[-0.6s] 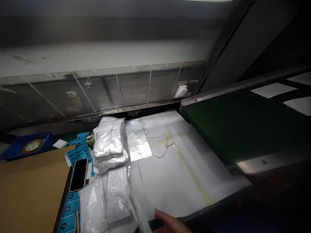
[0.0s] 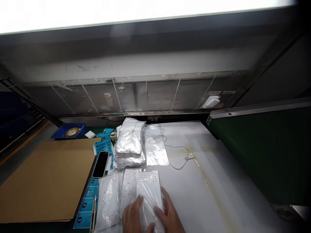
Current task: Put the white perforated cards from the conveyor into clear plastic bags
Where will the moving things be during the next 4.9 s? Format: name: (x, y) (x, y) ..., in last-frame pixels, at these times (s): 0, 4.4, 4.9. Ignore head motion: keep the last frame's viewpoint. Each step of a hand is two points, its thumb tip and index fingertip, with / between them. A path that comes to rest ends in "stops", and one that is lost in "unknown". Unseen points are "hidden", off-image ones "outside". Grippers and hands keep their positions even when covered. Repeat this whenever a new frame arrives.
bagged white perforated cards: (150, 199) hidden (130, 176)
white perforated card: hidden (289, 139) (199, 203)
white perforated card: hidden (206, 165) (186, 169)
right hand: (159, 203)/(161, 187) outside/(307, 127) (193, 184)/(180, 177)

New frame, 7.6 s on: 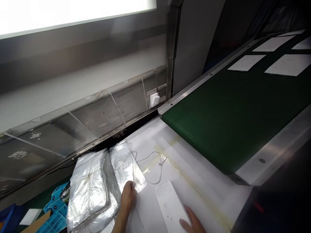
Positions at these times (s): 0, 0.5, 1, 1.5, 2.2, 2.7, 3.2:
white perforated card: (172, 208) (171, 209) (171, 207) (172, 209) (172, 210) (164, 197) (157, 199)
left hand: (132, 184)/(134, 186) (137, 185)/(139, 182) (139, 183)/(140, 187) (137, 182)/(138, 181) (138, 182)/(137, 186) (138, 181)/(137, 187) (128, 174)/(128, 178)
right hand: (182, 217)/(182, 205) (183, 220)/(181, 207) (183, 220)/(179, 206) (184, 220)/(179, 207) (184, 221)/(180, 208) (174, 200)/(170, 189) (164, 200)/(161, 191)

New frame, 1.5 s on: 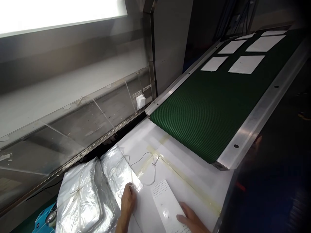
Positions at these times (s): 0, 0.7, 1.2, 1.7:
white perforated card: (168, 206) (168, 208) (158, 197) (152, 200)
left hand: (131, 187)/(133, 185) (132, 187)/(132, 190) (132, 186)/(131, 192) (121, 180)/(122, 185)
right hand: (179, 215)/(174, 203) (180, 215)/(175, 204) (168, 198)/(164, 187) (159, 199)/(155, 191)

